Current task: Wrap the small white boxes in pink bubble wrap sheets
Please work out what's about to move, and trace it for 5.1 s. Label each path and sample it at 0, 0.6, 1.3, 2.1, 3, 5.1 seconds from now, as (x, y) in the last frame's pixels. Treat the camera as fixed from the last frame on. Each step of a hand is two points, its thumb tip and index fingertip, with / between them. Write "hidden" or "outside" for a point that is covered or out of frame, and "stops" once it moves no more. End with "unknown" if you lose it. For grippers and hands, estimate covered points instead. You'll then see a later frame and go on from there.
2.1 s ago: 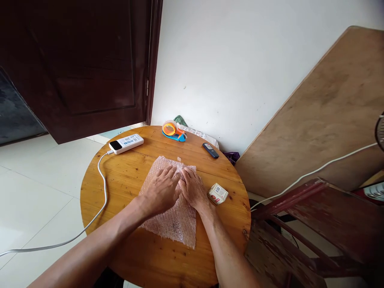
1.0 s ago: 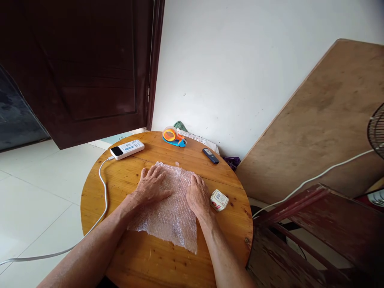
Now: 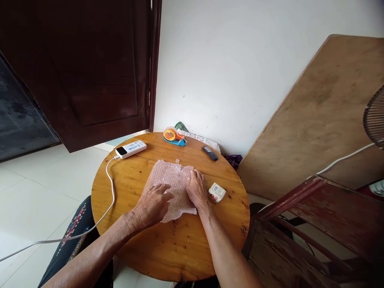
small white box: (217, 192) (217, 192) (215, 192) (153, 182) (173, 196) (177, 194)
left hand: (166, 206)/(174, 201) (181, 234)/(184, 205) (179, 231)/(183, 205) (180, 230)/(186, 202) (160, 218)/(164, 193) (161, 213)/(168, 213)
right hand: (191, 179)/(190, 172) (193, 179)/(192, 173) (210, 192)/(213, 176) (154, 187)/(155, 181) (177, 204)/(176, 191) (162, 220)/(148, 212)

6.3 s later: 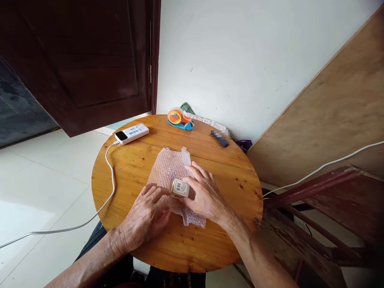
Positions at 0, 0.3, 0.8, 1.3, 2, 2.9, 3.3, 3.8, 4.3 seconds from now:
pink bubble wrap sheet: (174, 184) (175, 184) (175, 184) (176, 183) (184, 193) (180, 195) (182, 187) (185, 191) (185, 190)
small white box: (180, 189) (181, 188) (181, 188) (182, 186) (180, 200) stops
left hand: (166, 205)/(168, 211) (164, 205)/(167, 210) (165, 205)/(173, 206) (172, 199)/(175, 199) (170, 201)/(172, 207) (164, 215)/(168, 219) (171, 195)/(173, 196) (174, 194)/(176, 195) (175, 194)/(176, 192)
right hand: (184, 195)/(181, 183) (185, 194)/(181, 183) (185, 195)/(183, 182) (185, 195)/(186, 178) (200, 212)/(197, 217) (185, 206)/(176, 189) (191, 213)/(189, 195) (192, 201)/(196, 205) (205, 200)/(200, 193)

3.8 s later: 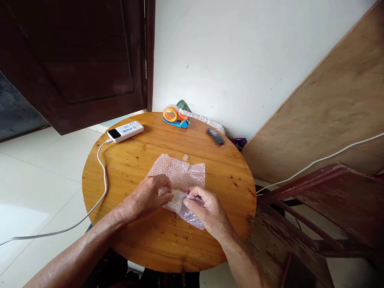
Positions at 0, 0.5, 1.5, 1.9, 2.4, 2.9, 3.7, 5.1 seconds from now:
pink bubble wrap sheet: (179, 190) (180, 189) (172, 182) (174, 181) (182, 180) (186, 190) (181, 188) (176, 184)
left hand: (168, 193)/(171, 194) (169, 193)/(171, 191) (143, 187)/(140, 183) (150, 191)/(152, 191) (167, 202)/(169, 200) (167, 199)/(168, 205) (170, 201)/(173, 196) (173, 203)/(177, 201)
right hand: (187, 199)/(190, 203) (200, 198)/(194, 191) (168, 202)/(165, 197) (167, 200)/(165, 200) (177, 201)/(166, 179) (209, 199)/(207, 193) (193, 197)/(203, 180) (181, 186)/(186, 176)

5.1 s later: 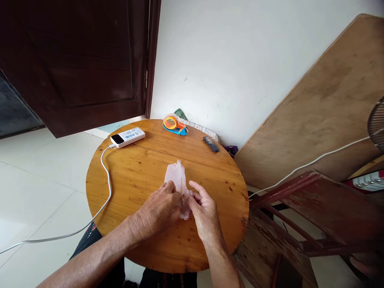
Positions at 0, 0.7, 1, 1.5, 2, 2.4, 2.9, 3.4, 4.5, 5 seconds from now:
pink bubble wrap sheet: (178, 188) (176, 188) (176, 190) (177, 190) (176, 189) (178, 188) (178, 185) (177, 203) (175, 195) (175, 191)
left hand: (175, 206)/(179, 204) (174, 203)/(179, 186) (170, 205)/(178, 185) (171, 206)/(186, 191) (172, 208)/(188, 195) (173, 207)/(185, 193) (172, 204)/(183, 195) (168, 202)/(168, 179) (181, 192)/(178, 189) (178, 191)/(173, 171)
right hand: (184, 190)/(187, 181) (186, 206)/(180, 182) (187, 201)/(179, 182) (190, 184)/(185, 178) (182, 177)/(184, 170) (179, 177)/(181, 181) (178, 175)/(175, 173) (182, 202)/(177, 203) (177, 186)/(178, 188) (179, 172)/(179, 167)

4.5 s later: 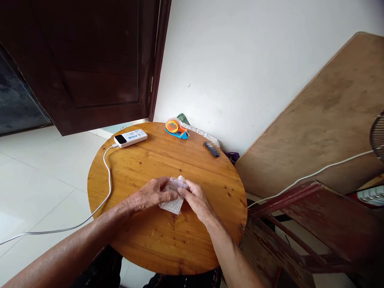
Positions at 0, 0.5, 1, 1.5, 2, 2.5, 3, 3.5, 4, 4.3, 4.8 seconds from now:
pink bubble wrap sheet: (173, 196) (173, 192) (175, 192) (172, 189) (174, 190) (175, 188) stops
small white box: (172, 203) (173, 198) (175, 195) (173, 191) (175, 192) (175, 190) (176, 189) stops
left hand: (179, 194)/(176, 191) (176, 192)/(172, 173) (174, 188)/(173, 171) (170, 189)/(171, 173) (172, 197)/(176, 186) (173, 194)/(177, 184) stops
right hand: (176, 188)/(176, 190) (178, 174)/(179, 169) (178, 176)/(178, 174) (179, 178)/(172, 174) (183, 173)/(181, 172) (184, 172)/(184, 171) (184, 169)/(186, 170) (186, 170)/(186, 169) (188, 170)/(186, 167) (187, 171)/(188, 166) (184, 171)/(185, 167)

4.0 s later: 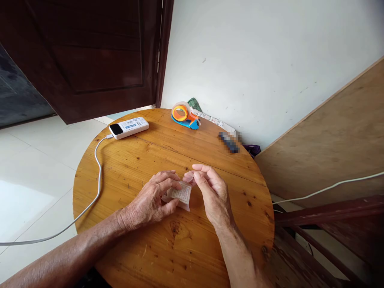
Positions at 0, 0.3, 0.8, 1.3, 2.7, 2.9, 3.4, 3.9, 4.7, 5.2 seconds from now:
left hand: (175, 200)/(183, 190) (175, 200)/(182, 190) (175, 199)/(182, 190) (175, 199)/(184, 192) (174, 197)/(182, 192) (174, 197)/(180, 193) (174, 197)/(180, 196) (177, 195)/(179, 197) (174, 195)/(176, 165) (175, 195)/(178, 169)
right hand: (195, 172)/(193, 168) (194, 173)/(195, 166) (189, 173)/(191, 166) (191, 170)/(192, 168) (198, 183)/(189, 179) (200, 179)/(194, 175) (197, 180)/(188, 177) (182, 205)/(180, 173) (179, 200)/(177, 171) (177, 200)/(179, 169)

